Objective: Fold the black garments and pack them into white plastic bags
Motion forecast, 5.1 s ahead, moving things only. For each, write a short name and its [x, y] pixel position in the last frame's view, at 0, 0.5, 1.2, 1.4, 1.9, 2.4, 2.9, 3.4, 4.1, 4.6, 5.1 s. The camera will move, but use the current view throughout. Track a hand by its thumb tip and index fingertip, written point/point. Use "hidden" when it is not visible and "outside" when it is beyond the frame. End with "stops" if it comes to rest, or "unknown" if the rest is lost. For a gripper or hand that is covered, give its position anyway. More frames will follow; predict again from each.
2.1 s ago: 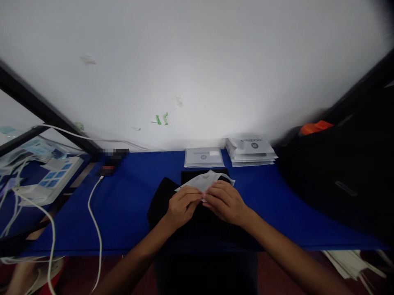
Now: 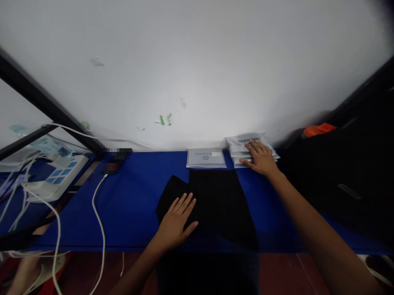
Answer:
black garment: [211, 215] [210, 214] [205, 213] [206, 202] [205, 197] [198, 203] [197, 205] [200, 204] [206, 197] [215, 199] [216, 206]
left hand: [196, 222]/[197, 199] [191, 225]/[190, 213] [167, 227]/[170, 225] [176, 195]/[176, 188] [187, 186]/[188, 186] [172, 189]/[167, 181] [166, 207]/[169, 206] [160, 200]/[156, 202] [184, 196]/[178, 186] [212, 217]/[215, 204] [202, 173]/[201, 172]
right hand: [242, 159]/[246, 144] [240, 167]/[243, 147] [249, 235]/[237, 227] [240, 193]/[236, 186] [237, 183]/[232, 181] [232, 203]/[227, 200] [229, 200]/[226, 200] [236, 198]/[233, 192] [228, 212]/[223, 199] [229, 207]/[226, 201] [221, 234]/[217, 201]

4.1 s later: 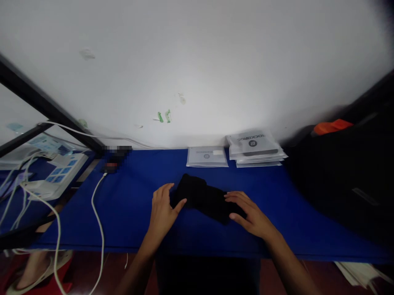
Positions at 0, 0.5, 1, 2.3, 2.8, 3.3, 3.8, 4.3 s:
white ROCKBROS plastic bag: [207, 157] [207, 157] [207, 157] [211, 177] [207, 180] [206, 182] [205, 182] [197, 185]
black garment: [206, 198] [216, 201] [217, 207] [215, 200] [217, 195] [220, 190] [223, 184] [207, 190]
left hand: [184, 197]/[177, 186] [212, 220]/[216, 206] [202, 172]/[202, 171] [201, 201]/[216, 190] [202, 210]/[221, 186] [202, 212]/[220, 190] [195, 204]/[201, 205] [189, 200]/[193, 203]
right hand: [229, 215]/[224, 201] [230, 209]/[227, 203] [222, 237]/[218, 203] [226, 194]/[215, 183] [213, 189]/[208, 186] unknown

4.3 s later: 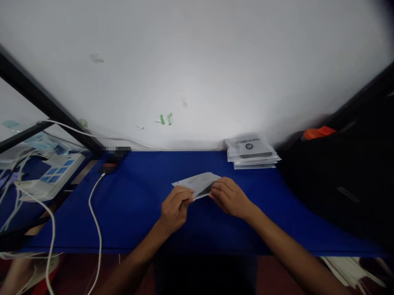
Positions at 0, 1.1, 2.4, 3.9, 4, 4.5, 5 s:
white ROCKBROS plastic bag: [198, 184] [256, 147] [269, 142] stops
left hand: [191, 198]/[195, 200] [197, 175]/[199, 172] [194, 176]/[194, 175] unknown
right hand: [212, 195]/[210, 194] [253, 155]/[247, 140] [233, 172]/[231, 157] unknown

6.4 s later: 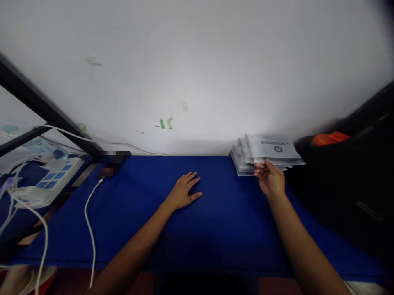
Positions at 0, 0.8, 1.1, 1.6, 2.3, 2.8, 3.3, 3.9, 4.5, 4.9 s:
white ROCKBROS plastic bag: [276, 148] [201, 228] [207, 244] [189, 210] [206, 233] [212, 189] [195, 177] [205, 166] [213, 163] [213, 163]
black garment: hidden hidden hidden hidden hidden [226, 186] [212, 200] [215, 209] [221, 202] [210, 200]
left hand: [201, 194]/[201, 178] [199, 186]/[194, 195] [206, 193]/[202, 201] [181, 175]/[181, 181] [199, 186]/[198, 193] [201, 199]/[198, 180] [182, 178]/[177, 170] [197, 181]/[200, 175] [232, 218]/[220, 177] [205, 200]/[199, 178]
right hand: [266, 158]/[263, 165] [209, 217]/[218, 220] [206, 195]/[209, 204] [204, 205]/[210, 213] [203, 224]/[203, 219] [219, 184]/[217, 180] [216, 192]/[213, 189] [217, 200]/[212, 198] [220, 185]/[214, 188] [220, 194]/[226, 190]

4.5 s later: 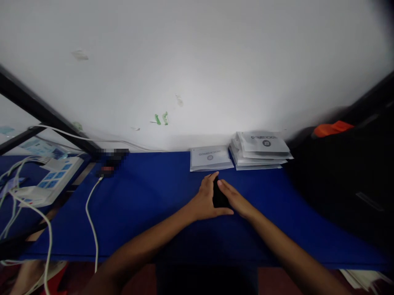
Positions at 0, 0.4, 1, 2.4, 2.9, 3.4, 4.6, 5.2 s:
white ROCKBROS plastic bag: [264, 143] [264, 143] [264, 143] [264, 143] [264, 143] [264, 143] [221, 194] [216, 232]
black garment: [219, 197] [208, 195] [198, 197] [202, 196] [202, 194] [179, 229] stops
left hand: [230, 211]/[218, 172] [202, 196]/[196, 173] [173, 189]/[177, 184] [189, 192]/[187, 186] [187, 194]/[185, 192] [191, 210]/[196, 197] [188, 169]/[189, 166] [207, 192]/[201, 198]
right hand: [218, 180]/[212, 183] [217, 189]/[224, 185] [217, 191]/[214, 184] [223, 188]/[222, 181] [227, 190]/[229, 190] [249, 158]/[243, 163] [238, 188]/[232, 190] [211, 186]/[216, 193]

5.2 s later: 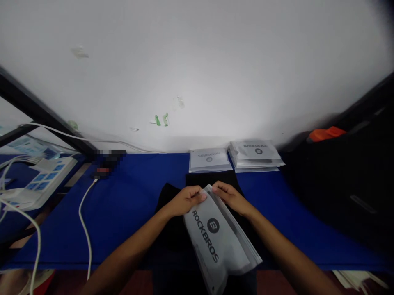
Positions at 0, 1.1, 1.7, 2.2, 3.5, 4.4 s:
white ROCKBROS plastic bag: [218, 235] [187, 201] [206, 223] [203, 204] [210, 157] [212, 158]
black garment: hidden hidden [220, 208] hidden [226, 189] [210, 189]
left hand: [208, 195]/[202, 201] [178, 169]/[176, 175] [199, 185]/[196, 193] [185, 172]/[183, 176] [194, 156]/[193, 159] [209, 200]/[202, 169]
right hand: [212, 188]/[216, 195] [216, 194]/[219, 202] [211, 217]/[207, 213] unknown

